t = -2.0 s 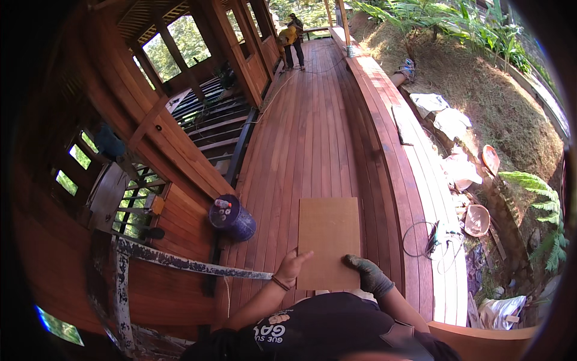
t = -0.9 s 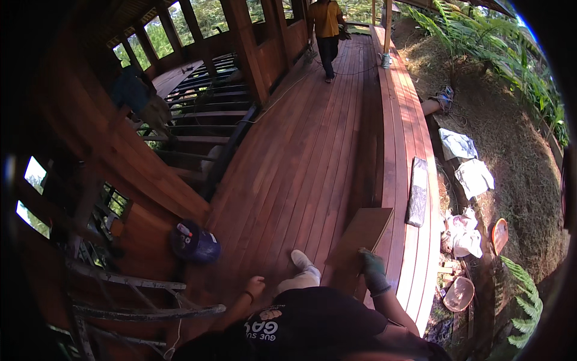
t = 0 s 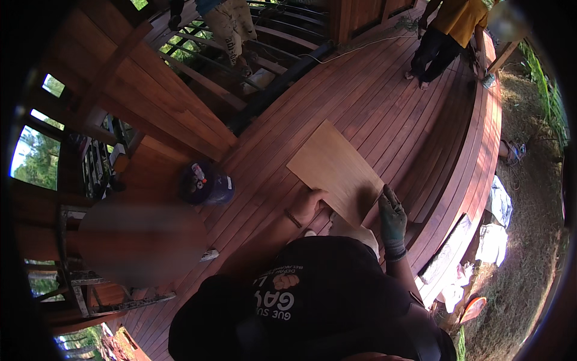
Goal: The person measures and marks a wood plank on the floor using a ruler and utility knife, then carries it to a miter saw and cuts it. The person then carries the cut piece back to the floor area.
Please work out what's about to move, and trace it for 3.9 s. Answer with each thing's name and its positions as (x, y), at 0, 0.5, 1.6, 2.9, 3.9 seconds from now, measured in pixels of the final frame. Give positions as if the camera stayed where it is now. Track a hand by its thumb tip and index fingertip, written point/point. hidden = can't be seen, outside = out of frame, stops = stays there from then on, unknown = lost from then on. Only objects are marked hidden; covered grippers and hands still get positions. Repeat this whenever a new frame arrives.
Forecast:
short rectangular wood plank: (335, 171) (355, 112) (308, 68) (269, 3) outside
left hand: (327, 192)/(331, 183) (336, 127)/(340, 119) (286, 87)/(290, 89) (256, 19)/(256, 20) outside
right hand: (380, 201)/(383, 189) (388, 136)/(383, 129) (327, 48)/(318, 43) outside outside

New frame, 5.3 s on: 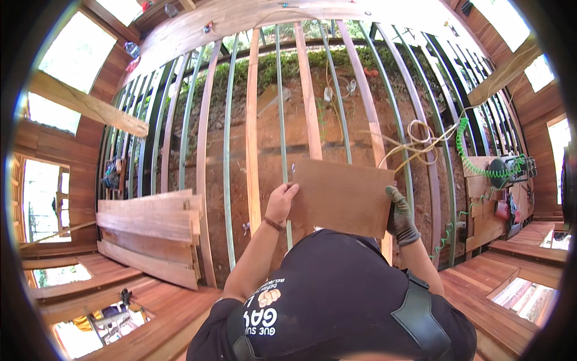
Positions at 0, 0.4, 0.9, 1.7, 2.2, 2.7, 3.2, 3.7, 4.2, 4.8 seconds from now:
short rectangular wood plank: (342, 197) (328, 124) (334, 52) (383, 14) (395, 5) outside outside outside outside outside
left hand: (296, 184)/(301, 185) (289, 122)/(293, 127) (303, 53)/(305, 61) outside outside outside outside outside outside outside
right hand: (389, 191)/(379, 188) (364, 107)/(358, 108) (361, 39)/(358, 41) (398, 17)/(395, 20) (407, 8)/(405, 10) outside outside outside outside outside

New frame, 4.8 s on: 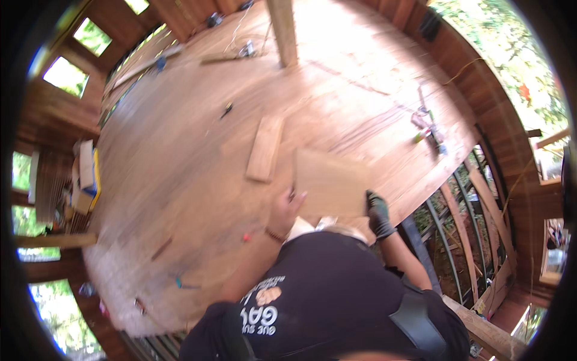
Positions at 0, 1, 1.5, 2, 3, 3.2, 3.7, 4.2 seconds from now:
short rectangular wood plank: (333, 183) (326, 68) (404, 46) (433, 29) (484, 62) (493, 69) (505, 99) (505, 112)
left hand: (301, 195)/(301, 186) (314, 65)/(316, 66) (393, 38)/(395, 40) (423, 20)/(424, 23) (474, 50)/(474, 52) (484, 58)/(484, 60) (496, 73)/(496, 75) (512, 95)/(512, 96)
right hand: (368, 193)/(363, 190) (491, 12)/(495, 12) unknown

